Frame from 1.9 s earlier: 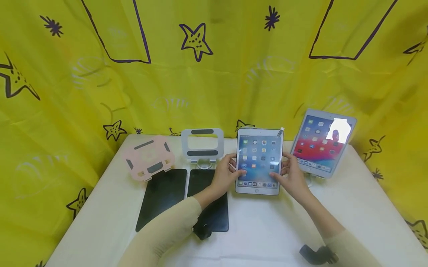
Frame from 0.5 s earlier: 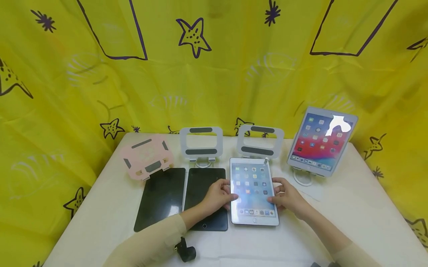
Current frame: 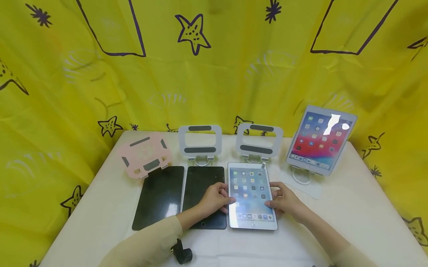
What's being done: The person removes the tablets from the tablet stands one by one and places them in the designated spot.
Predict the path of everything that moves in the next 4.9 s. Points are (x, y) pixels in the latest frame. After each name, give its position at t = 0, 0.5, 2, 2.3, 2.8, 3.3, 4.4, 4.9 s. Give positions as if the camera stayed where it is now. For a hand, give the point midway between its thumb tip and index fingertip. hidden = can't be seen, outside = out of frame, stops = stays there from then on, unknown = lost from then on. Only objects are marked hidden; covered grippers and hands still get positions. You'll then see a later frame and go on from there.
left hand: (235, 195) (235, 194) (257, 184) (266, 181) (282, 167) (290, 155) (299, 145) (300, 150)
right hand: (270, 195) (269, 195) (282, 191) (288, 185) (307, 173) (332, 160) (339, 148) (340, 149)

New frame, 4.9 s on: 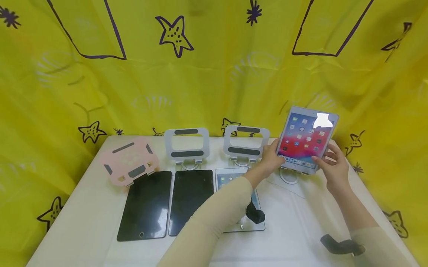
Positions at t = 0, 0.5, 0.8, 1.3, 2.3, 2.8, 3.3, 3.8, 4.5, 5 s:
white tablet with red and blue wallpaper: (306, 139) (310, 140) (310, 141) (312, 144) (306, 141) (305, 144) (296, 155) (287, 168) (276, 187) (272, 199)
left hand: (287, 150) (286, 149) (287, 148) (288, 146) (281, 145) (280, 149) (274, 159) (267, 173) (260, 192) (257, 203)
right hand: (324, 148) (328, 153) (329, 153) (327, 153) (324, 150) (325, 154) (319, 164) (310, 174) (295, 189) (290, 201)

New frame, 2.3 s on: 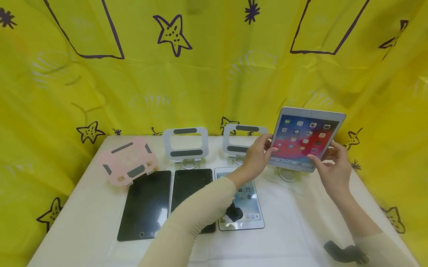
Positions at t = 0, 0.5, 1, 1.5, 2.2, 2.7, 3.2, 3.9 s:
white tablet with red and blue wallpaper: (305, 139) (304, 142) (295, 153) (286, 166) (275, 185) (271, 197) (275, 199) (283, 197)
left hand: (280, 143) (279, 148) (273, 158) (267, 172) (259, 190) (257, 202) (262, 202) (269, 200)
right hand: (323, 148) (324, 152) (318, 162) (308, 172) (294, 187) (289, 199) (294, 200) (303, 197)

